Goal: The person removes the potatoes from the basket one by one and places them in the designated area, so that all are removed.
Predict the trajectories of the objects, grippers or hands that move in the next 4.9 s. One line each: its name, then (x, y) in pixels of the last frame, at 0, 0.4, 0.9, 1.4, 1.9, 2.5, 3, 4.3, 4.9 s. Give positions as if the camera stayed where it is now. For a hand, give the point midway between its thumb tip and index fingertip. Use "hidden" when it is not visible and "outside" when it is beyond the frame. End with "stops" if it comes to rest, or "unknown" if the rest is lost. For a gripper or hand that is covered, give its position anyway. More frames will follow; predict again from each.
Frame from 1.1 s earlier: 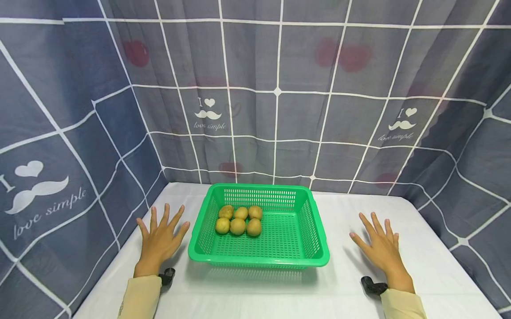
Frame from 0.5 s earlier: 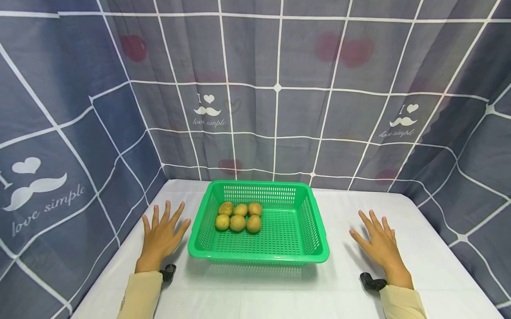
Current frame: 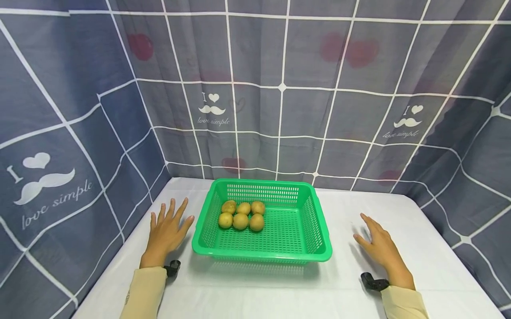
left hand: (186, 210) (186, 207) (188, 205) (197, 207) (200, 205) (205, 206) stops
right hand: (358, 227) (354, 229) (347, 229) (340, 227) (336, 220) (328, 210) (320, 206) (290, 197) (277, 199)

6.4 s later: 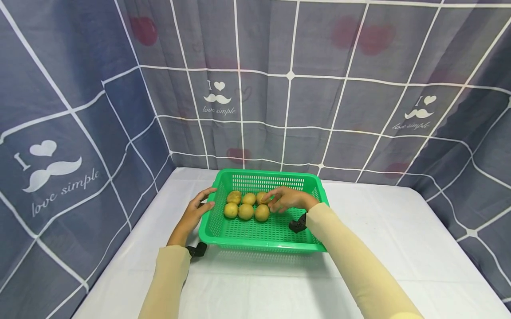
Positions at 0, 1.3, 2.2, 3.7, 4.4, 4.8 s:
yellow-brown potato: (262, 213) (263, 213) (264, 209) (273, 180) (285, 173) (295, 168)
right hand: (265, 208) (260, 214) (262, 211) (271, 179) (285, 171) (294, 168)

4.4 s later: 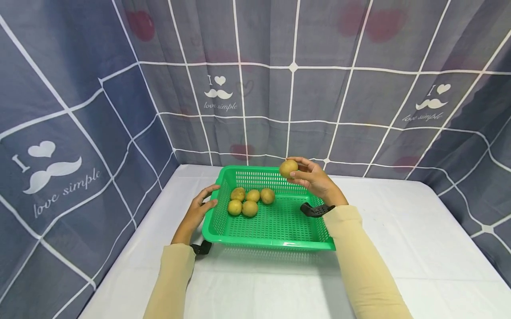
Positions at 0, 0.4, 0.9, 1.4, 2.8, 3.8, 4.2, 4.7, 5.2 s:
yellow-brown potato: (288, 169) (298, 165) (309, 166) (321, 169) (341, 181) (347, 193) (345, 198) (345, 201) (344, 204)
right hand: (289, 168) (298, 164) (309, 166) (323, 169) (343, 182) (349, 195) (346, 199) (346, 202) (345, 205)

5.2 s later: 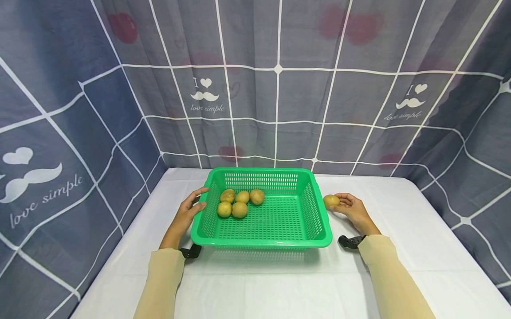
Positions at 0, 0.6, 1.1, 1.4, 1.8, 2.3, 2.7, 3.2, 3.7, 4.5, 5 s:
right hand: (332, 203) (332, 201) (334, 201) (334, 200) (333, 199) (331, 196) (334, 198) (340, 196) (336, 195) (323, 190) (311, 189)

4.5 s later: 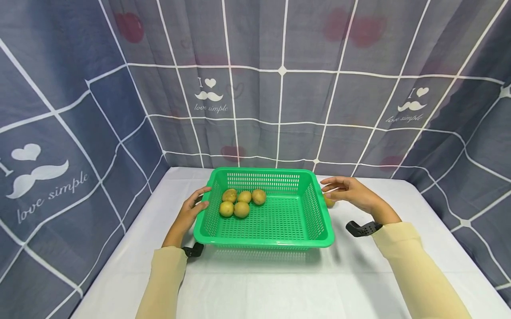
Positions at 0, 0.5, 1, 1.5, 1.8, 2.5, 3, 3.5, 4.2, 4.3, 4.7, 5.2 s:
right hand: (325, 190) (313, 189) (304, 188) (296, 188) (290, 189) (284, 187) (277, 188) (269, 185) (257, 189) (255, 190) (249, 193) (244, 198)

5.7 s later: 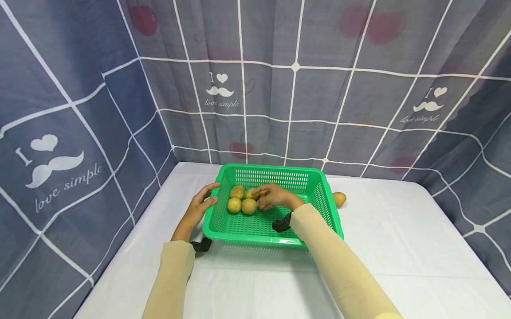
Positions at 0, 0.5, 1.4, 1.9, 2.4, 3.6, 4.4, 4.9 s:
yellow-brown potato: (249, 206) (249, 206) (249, 208) (249, 206) (250, 200) (258, 181) (268, 172) (280, 170)
right hand: (252, 201) (250, 206) (245, 209) (246, 208) (247, 202) (255, 182) (266, 171) (278, 170)

